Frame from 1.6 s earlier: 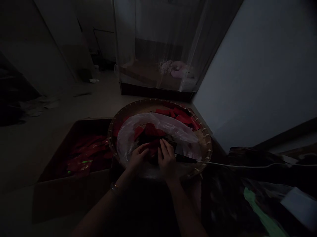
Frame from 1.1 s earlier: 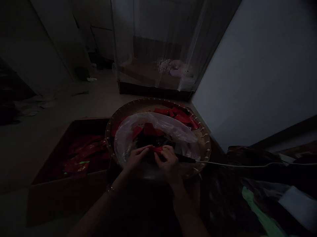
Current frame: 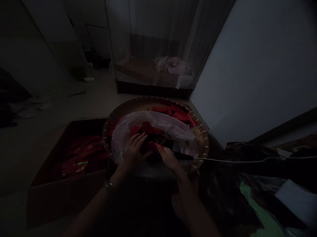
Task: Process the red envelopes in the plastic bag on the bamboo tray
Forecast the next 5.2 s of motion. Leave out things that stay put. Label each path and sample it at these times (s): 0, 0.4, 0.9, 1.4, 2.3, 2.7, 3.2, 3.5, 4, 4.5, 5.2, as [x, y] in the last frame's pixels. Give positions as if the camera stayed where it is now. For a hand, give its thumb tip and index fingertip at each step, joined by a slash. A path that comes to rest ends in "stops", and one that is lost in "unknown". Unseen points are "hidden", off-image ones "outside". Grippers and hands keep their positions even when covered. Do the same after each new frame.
red foil packet: [153, 146] [157, 144] [141, 142] [141, 142] [142, 141] [143, 142] [145, 141] [147, 142] stops
left hand: [150, 149]/[148, 137] [151, 151]/[154, 141] [145, 145]/[142, 136] [145, 144]/[141, 136] [145, 145]/[140, 135] [146, 146]/[142, 136] [146, 147]/[144, 137] [147, 149]/[146, 138] [148, 149]/[146, 139] stops
right hand: [156, 145]/[151, 150] [163, 137]/[155, 145] [165, 145]/[161, 144] [159, 142]/[155, 141] [148, 149]/[143, 148] [154, 143]/[152, 140] [161, 142]/[158, 134] [157, 143]/[152, 136] [155, 143]/[149, 139] [154, 142]/[148, 141] [153, 141]/[148, 138]

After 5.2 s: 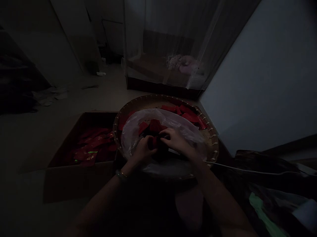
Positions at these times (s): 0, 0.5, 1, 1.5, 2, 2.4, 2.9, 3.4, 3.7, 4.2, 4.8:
red foil packet: [154, 142] [154, 142] [153, 143] [154, 145] [155, 146] [157, 145] [157, 144] [159, 146] stops
left hand: [156, 149]/[154, 138] [157, 148]/[154, 139] [157, 148]/[154, 138] [157, 149]/[156, 142] [157, 150]/[156, 143] [157, 151]/[156, 144] [158, 150]/[156, 144] [158, 149]/[157, 142] [159, 154]/[158, 150] [160, 154]/[161, 149] [160, 153]/[160, 152]
right hand: [162, 139]/[158, 135] [166, 132]/[165, 130] [159, 143]/[156, 143] [156, 144]/[155, 140] [159, 142]/[160, 137] [167, 134]/[166, 131] [169, 134]/[169, 130] [163, 141]/[162, 141] [170, 136]/[170, 137] [161, 139]/[165, 142] [166, 134]/[163, 136]

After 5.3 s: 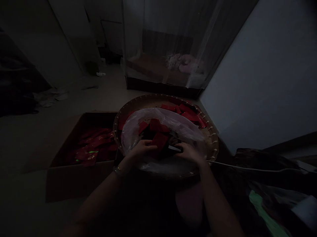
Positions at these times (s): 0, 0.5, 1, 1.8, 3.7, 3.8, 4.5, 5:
red foil packet: [159, 142] [167, 149] [168, 148] [163, 141] hidden hidden hidden hidden
black corded heat sealer: [180, 151] [181, 144] [181, 142] [181, 150] [189, 152] stops
left hand: [159, 148]/[159, 145] [168, 154]/[168, 154] [166, 155]/[165, 156] [162, 147]/[162, 147] [151, 136]/[150, 134] [152, 138]/[151, 135] [155, 139]/[151, 137] [152, 136]/[149, 135]
right hand: [175, 155]/[173, 146] [171, 144]/[171, 138] [174, 145]/[174, 137] [176, 151]/[175, 142] [167, 137]/[163, 137] [167, 137]/[163, 136] [168, 136]/[166, 133] [174, 133]/[172, 132]

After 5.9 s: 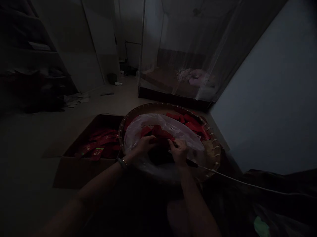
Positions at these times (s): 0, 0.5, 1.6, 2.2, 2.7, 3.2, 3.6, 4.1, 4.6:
red foil packet with gold print: [162, 140] [161, 145] [161, 145] [148, 137] [146, 137] [147, 138] [148, 138] [154, 141] [156, 142]
left hand: [158, 144]/[158, 141] [156, 147]/[158, 140] [156, 149]/[161, 140] [150, 141]/[149, 131] [149, 140]/[149, 130] [150, 140]/[149, 131] [151, 141]/[150, 131] [153, 147]/[155, 137] [154, 148]/[156, 139]
right hand: [169, 140]/[170, 146] [165, 143]/[163, 144] [167, 141]/[160, 143] [161, 163]/[151, 152] [153, 160]/[146, 150] unknown

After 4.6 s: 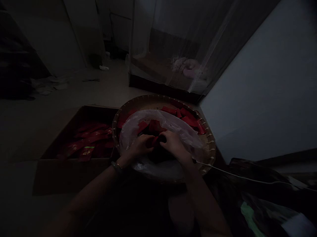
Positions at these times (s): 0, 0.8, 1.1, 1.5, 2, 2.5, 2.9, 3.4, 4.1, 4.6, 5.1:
red foil packet with gold print: [156, 141] [154, 141] [155, 141] [154, 142] [158, 141] [158, 148] [160, 147] [159, 144] [163, 148] [166, 153] [164, 153]
black corded heat sealer: [189, 160] [189, 160] [189, 160] [189, 160] [189, 160] [189, 160] [189, 160] [177, 153] [182, 147] [181, 148] [178, 148]
left hand: [153, 147]/[155, 138] [153, 148]/[155, 138] [153, 148]/[155, 138] [154, 149]/[156, 138] [155, 149]/[155, 136] [155, 154]/[155, 151] [155, 153]/[154, 151] [154, 153]/[153, 151] [157, 158]/[159, 154] [160, 162]/[162, 158] [159, 162]/[160, 158]
right hand: [162, 142]/[158, 137] [160, 146]/[160, 134] [162, 140]/[161, 132] [162, 139]/[159, 133] [163, 139]/[162, 135] [161, 138]/[163, 144] [163, 139]/[164, 145] [172, 157]/[170, 147] [176, 150]/[177, 142] [174, 147]/[173, 142] [173, 149]/[172, 142]

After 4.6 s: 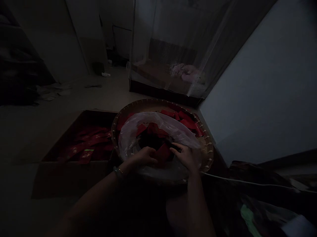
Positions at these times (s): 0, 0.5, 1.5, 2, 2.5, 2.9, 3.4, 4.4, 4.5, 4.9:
red foil packet with gold print: [163, 154] [161, 154] [161, 156] [161, 148] [155, 133] hidden hidden hidden hidden hidden
red foil packet: hidden hidden hidden hidden hidden hidden [159, 132] [158, 149] stops
black corded heat sealer: [177, 149] [175, 149] [175, 149] [177, 158] stops
left hand: [157, 163]/[159, 159] [156, 163]/[158, 159] [156, 161]/[157, 158] [154, 157]/[155, 154] [151, 143]/[150, 139] [155, 137]/[158, 136] [155, 135]/[158, 137] [155, 152]/[156, 150] stops
right hand: [171, 148]/[170, 143] [170, 150]/[170, 144] [170, 151]/[170, 144] [172, 146]/[172, 141] [178, 141]/[168, 139] [168, 144]/[164, 146] [174, 141]/[170, 141] [165, 146]/[165, 136] [165, 146]/[166, 137] [164, 146]/[164, 146]

